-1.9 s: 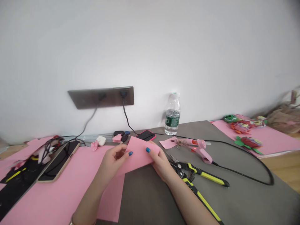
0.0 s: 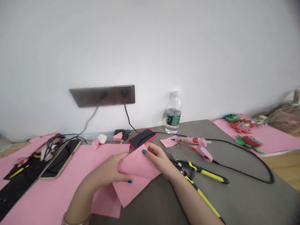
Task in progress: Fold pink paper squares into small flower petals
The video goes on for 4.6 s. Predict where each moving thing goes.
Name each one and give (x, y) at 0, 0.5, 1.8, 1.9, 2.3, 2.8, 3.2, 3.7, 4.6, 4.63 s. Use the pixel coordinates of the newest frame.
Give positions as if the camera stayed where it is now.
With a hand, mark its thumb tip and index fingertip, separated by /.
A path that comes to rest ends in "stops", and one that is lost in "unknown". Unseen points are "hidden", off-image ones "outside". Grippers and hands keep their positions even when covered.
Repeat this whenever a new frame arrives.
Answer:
pink paper square: (136, 174) (136, 191) (137, 187) (138, 187) (137, 184) (134, 172) (135, 170) (130, 165) (119, 139) (120, 139)
small pink paper strip: hidden hidden hidden hidden hidden hidden (146, 154) (142, 146) (150, 133) (150, 134)
left hand: (132, 179)/(132, 168) (136, 168)/(124, 172) (137, 165)/(126, 168) (137, 165)/(125, 167) (135, 162)/(124, 167) (134, 162)/(126, 165) (133, 158)/(121, 165) (128, 153)/(122, 161) (117, 142)/(116, 139) (118, 142)/(116, 138)
right hand: (143, 150)/(146, 156) (139, 159)/(144, 164) (141, 152)/(146, 160) (141, 151)/(146, 159) (144, 148)/(145, 155) (145, 147)/(150, 157) (146, 146)/(150, 156) (151, 141)/(150, 150) (153, 141)/(156, 130) (152, 141)/(155, 131)

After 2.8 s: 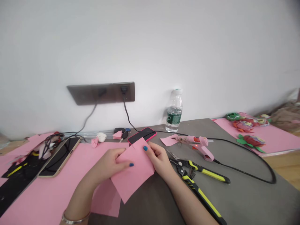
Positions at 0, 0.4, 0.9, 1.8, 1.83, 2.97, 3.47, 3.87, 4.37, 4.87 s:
pink paper square: (133, 171) (134, 169) (129, 164) (119, 137) (119, 137) (130, 173) (135, 155) (135, 152) stops
small pink paper strip: hidden (145, 152) (141, 145) (150, 132) stops
left hand: (133, 161)/(125, 164) (132, 157)/(120, 164) (127, 151)/(121, 160) (116, 141)/(115, 137) (117, 141)/(116, 137) (122, 147)/(122, 149) (137, 150)/(136, 154) (136, 146)/(135, 148) (141, 150)/(140, 149) (141, 150)/(140, 149)
right hand: (145, 146)/(150, 156) (146, 145)/(149, 155) (150, 140)/(149, 149) (152, 140)/(155, 129) (152, 140)/(155, 129) (138, 158)/(136, 156) (149, 143)/(143, 145) (142, 147)/(144, 150) (145, 144)/(148, 152) (145, 146)/(147, 154)

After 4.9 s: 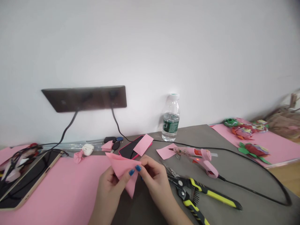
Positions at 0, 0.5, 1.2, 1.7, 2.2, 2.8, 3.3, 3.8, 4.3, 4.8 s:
pink paper square: (126, 171) (127, 172) (127, 179) (124, 182) (122, 184) (129, 173) (126, 178) (127, 182) (135, 203) (143, 180)
left hand: (132, 168)/(131, 165) (132, 169)/(132, 169) (118, 162)/(118, 175) (105, 160)/(107, 175) (103, 156)/(106, 165) (131, 169)/(129, 177) (129, 168)/(115, 186) (126, 164)/(115, 181) (137, 187)/(125, 210) (114, 194)/outside
right hand: (137, 165)/(139, 174) (138, 164)/(141, 175) (138, 168)/(144, 181) (136, 171)/(142, 184) (136, 171)/(143, 184) (140, 163)/(144, 176) (136, 166)/(140, 178) (134, 169)/(144, 181) (135, 169)/(140, 185) (147, 155)/(145, 163)

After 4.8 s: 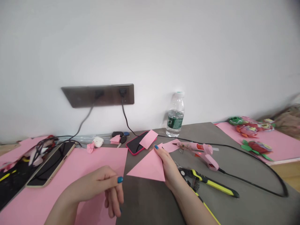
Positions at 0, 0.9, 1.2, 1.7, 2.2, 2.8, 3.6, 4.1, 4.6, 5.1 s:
pink paper square: (150, 167) (132, 161) (134, 161) (131, 163) (135, 158) (140, 154) (137, 163) (138, 154) (140, 162) (135, 163)
left hand: (126, 177)/(120, 205) (135, 155)/(133, 161) (137, 157)/(135, 162) (124, 149)/(127, 156) (117, 146)/(125, 141) (137, 157)/(136, 150) (126, 152)/(125, 158) (129, 152)/(130, 153) (120, 154)/(129, 154) (139, 161)/(136, 164)
right hand: (154, 146)/(151, 154) (140, 157)/(142, 161) (143, 154)/(146, 160) (141, 156)/(147, 167) (143, 154)/(146, 162) (144, 155)/(146, 159) (147, 150)/(151, 157) (146, 152)/(141, 149) (150, 153)/(148, 160) (141, 157)/(142, 156)

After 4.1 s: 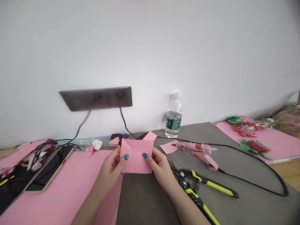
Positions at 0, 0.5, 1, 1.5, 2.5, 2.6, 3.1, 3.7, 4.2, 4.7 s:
pink paper square: (137, 156) (139, 164) (134, 166) (136, 175) (138, 176) (138, 176) (138, 179) stops
left hand: (128, 154)/(129, 155) (118, 157)/(128, 157) (138, 163)/(135, 166) (141, 163)/(142, 162) (141, 163)/(142, 160) (140, 161)/(142, 160) (132, 158)/(132, 174) (130, 160)/(132, 174) (129, 164)/(130, 159) (128, 166)/(126, 158)
right hand: (144, 154)/(140, 151) (148, 155)/(147, 162) (140, 159)/(141, 158) (141, 155)/(142, 160) (143, 156)/(144, 166) (143, 156)/(144, 166) (143, 155)/(147, 168) (142, 157)/(145, 169) (142, 159)/(146, 168) (141, 160)/(146, 169)

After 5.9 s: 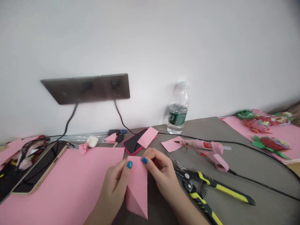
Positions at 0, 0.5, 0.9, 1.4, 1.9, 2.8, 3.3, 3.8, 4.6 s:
pink paper square: (137, 185) (134, 195) (129, 193) (135, 181) (136, 170) (134, 163) stops
left hand: (131, 162)/(130, 178) (138, 168)/(128, 183) (131, 170)/(116, 182) (129, 177)/(124, 202) (126, 173)/(121, 195) (121, 152)/(135, 159) (126, 156)/(126, 167) (126, 156)/(124, 160) (125, 155)/(122, 165)
right hand: (143, 157)/(147, 169) (135, 163)/(139, 169) (145, 153)/(144, 155) (143, 152)/(147, 161) (139, 156)/(138, 161) (145, 155)/(146, 160) (145, 153)/(149, 161) (142, 155)/(145, 163) (142, 154)/(143, 161)

